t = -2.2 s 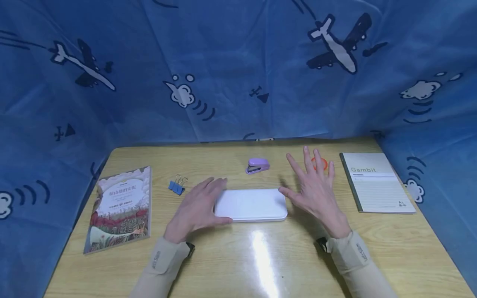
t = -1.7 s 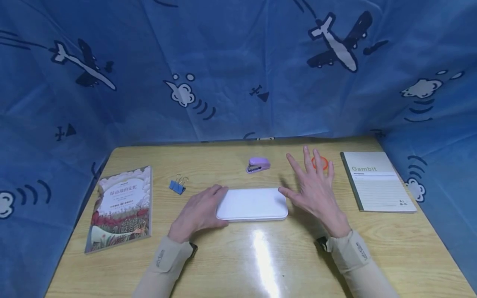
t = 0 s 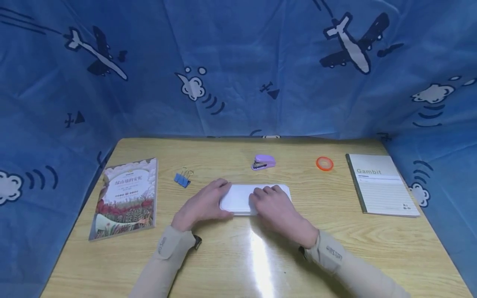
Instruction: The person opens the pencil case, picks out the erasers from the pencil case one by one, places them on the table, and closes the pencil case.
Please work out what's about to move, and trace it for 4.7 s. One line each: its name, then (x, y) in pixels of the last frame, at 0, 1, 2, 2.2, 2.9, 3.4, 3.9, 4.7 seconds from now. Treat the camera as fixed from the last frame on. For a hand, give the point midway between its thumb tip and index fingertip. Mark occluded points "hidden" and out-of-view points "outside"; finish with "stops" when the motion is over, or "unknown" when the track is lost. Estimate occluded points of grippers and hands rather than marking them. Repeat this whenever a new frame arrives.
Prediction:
white pencil case: (256, 199) (257, 199) (256, 198) (256, 198) (255, 197) (255, 194) (255, 191) (255, 188)
left hand: (233, 197) (232, 193) (230, 194) (230, 194) (227, 191) (230, 191) (225, 187) (229, 192)
right hand: (257, 202) (253, 200) (256, 204) (262, 196) (261, 181) (261, 171) (261, 165) (260, 163)

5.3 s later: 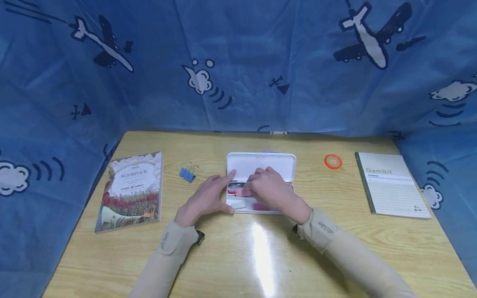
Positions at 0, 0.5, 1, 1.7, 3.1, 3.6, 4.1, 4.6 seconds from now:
pale pink eraser: (241, 192) (243, 192) (245, 191) (296, 180) (315, 184) stops
right hand: (247, 188) (244, 186) (246, 187) (298, 177) (311, 181) (291, 178) (264, 190) (262, 190)

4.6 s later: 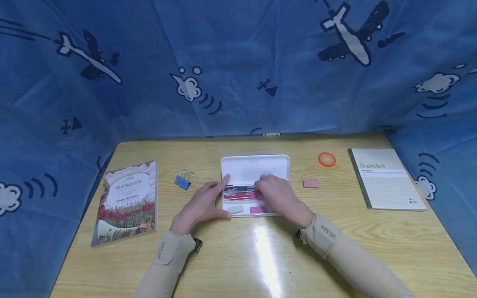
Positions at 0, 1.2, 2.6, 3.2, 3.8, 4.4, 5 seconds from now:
dark pink eraser: (257, 195) (324, 179) (338, 183) stops
bright pink eraser: (281, 190) (281, 190) (281, 190) (281, 190) (279, 190) (278, 190) (305, 191)
right hand: (258, 193) (323, 178) (334, 179) (296, 182) (278, 190) (275, 190) (300, 190)

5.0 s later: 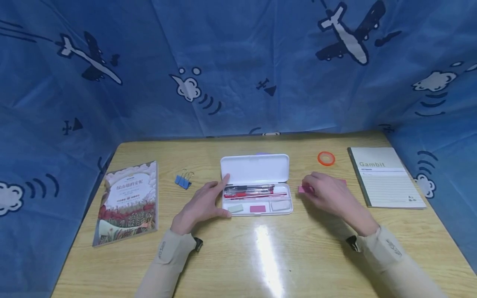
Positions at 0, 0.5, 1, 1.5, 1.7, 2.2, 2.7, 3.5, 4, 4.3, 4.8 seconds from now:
bright pink eraser: (305, 190) (314, 198) stops
pale green eraser: (236, 209) (236, 209) (236, 209) (236, 209) (236, 209) (236, 209) (236, 208) (238, 205) (267, 194) (281, 192) (319, 191)
right hand: (299, 189) (308, 197) (308, 196) (295, 188) (277, 191) (245, 202) (240, 203) (243, 201) (269, 193) (286, 192) (318, 191)

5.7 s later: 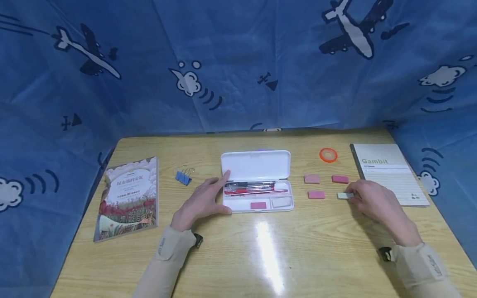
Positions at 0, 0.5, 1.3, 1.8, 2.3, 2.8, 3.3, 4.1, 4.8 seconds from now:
magenta pink eraser: (258, 205) (258, 205) (258, 205) (257, 205) (258, 205) (257, 206) (270, 200) (318, 210) (321, 212)
right hand: (343, 196) (340, 195) (281, 194) (261, 205) (264, 205) (259, 203) (275, 198) (319, 206) (317, 208)

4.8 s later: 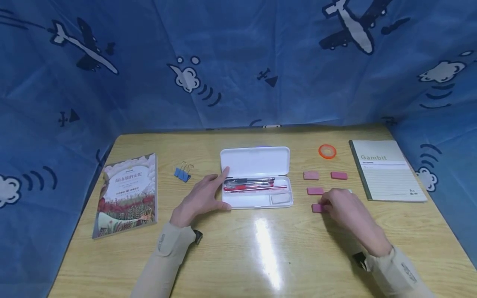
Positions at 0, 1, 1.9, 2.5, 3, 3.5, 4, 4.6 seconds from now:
white eraser: (280, 198) (280, 198) (280, 198) (279, 199) (280, 198) (292, 196) (335, 201) (351, 209)
right hand: (316, 204) (316, 199) (281, 198) (279, 196) (279, 194) (295, 190) (332, 197) (345, 203)

